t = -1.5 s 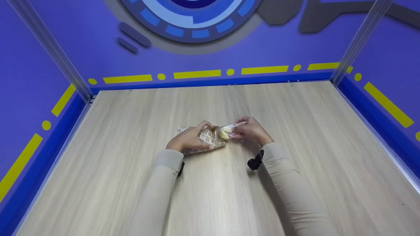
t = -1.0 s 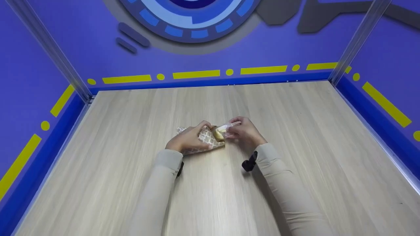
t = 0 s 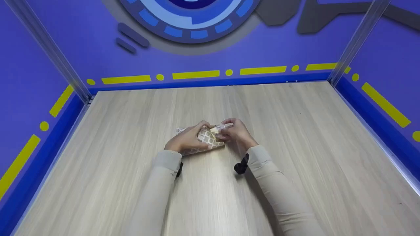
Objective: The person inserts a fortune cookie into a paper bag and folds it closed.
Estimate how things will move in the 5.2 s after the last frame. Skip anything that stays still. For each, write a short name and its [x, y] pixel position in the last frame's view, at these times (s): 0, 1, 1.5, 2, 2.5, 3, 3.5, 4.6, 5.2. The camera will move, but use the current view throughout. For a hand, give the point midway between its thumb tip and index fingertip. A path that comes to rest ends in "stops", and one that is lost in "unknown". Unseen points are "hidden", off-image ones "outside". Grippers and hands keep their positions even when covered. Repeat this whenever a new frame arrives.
right hand: [224, 131] [222, 132] [220, 133] [218, 133] [220, 132] [219, 133] [223, 124] [221, 120] [219, 122]

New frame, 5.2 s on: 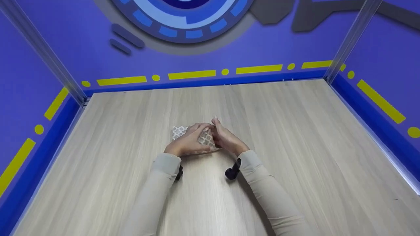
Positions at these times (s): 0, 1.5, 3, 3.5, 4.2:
patterned brown and white paper bag: [198, 139] [201, 150] [212, 128] [214, 122] [214, 123]
left hand: [215, 140] [207, 130] [202, 116] [203, 119] [207, 116]
right hand: [215, 122] [223, 119] [230, 113] stops

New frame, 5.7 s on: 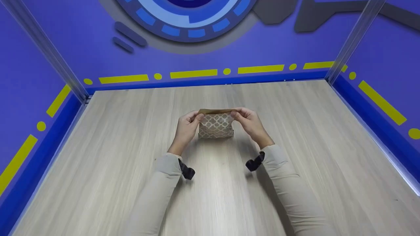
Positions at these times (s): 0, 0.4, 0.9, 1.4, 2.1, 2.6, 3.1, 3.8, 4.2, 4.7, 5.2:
patterned brown and white paper bag: [216, 125] [216, 131] [217, 135] [217, 138] [218, 142] [218, 143] [219, 143] [218, 143] [218, 143] [219, 146] [216, 146]
left hand: [207, 117] [206, 117] [206, 120] [207, 122] [207, 127] [208, 127] [209, 127] [209, 127] [210, 127] [215, 129] [213, 128]
right hand: [233, 116] [233, 116] [232, 118] [232, 121] [231, 126] [232, 127] [230, 127] [229, 125] [221, 125] stops

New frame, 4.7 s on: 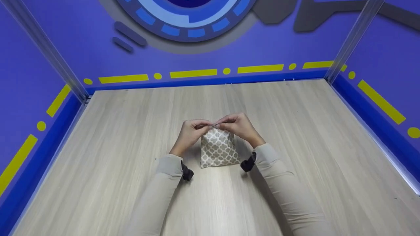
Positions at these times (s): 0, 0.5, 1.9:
left hand: [214, 128] [213, 128] [206, 133]
right hand: [219, 127] [220, 128] [233, 132]

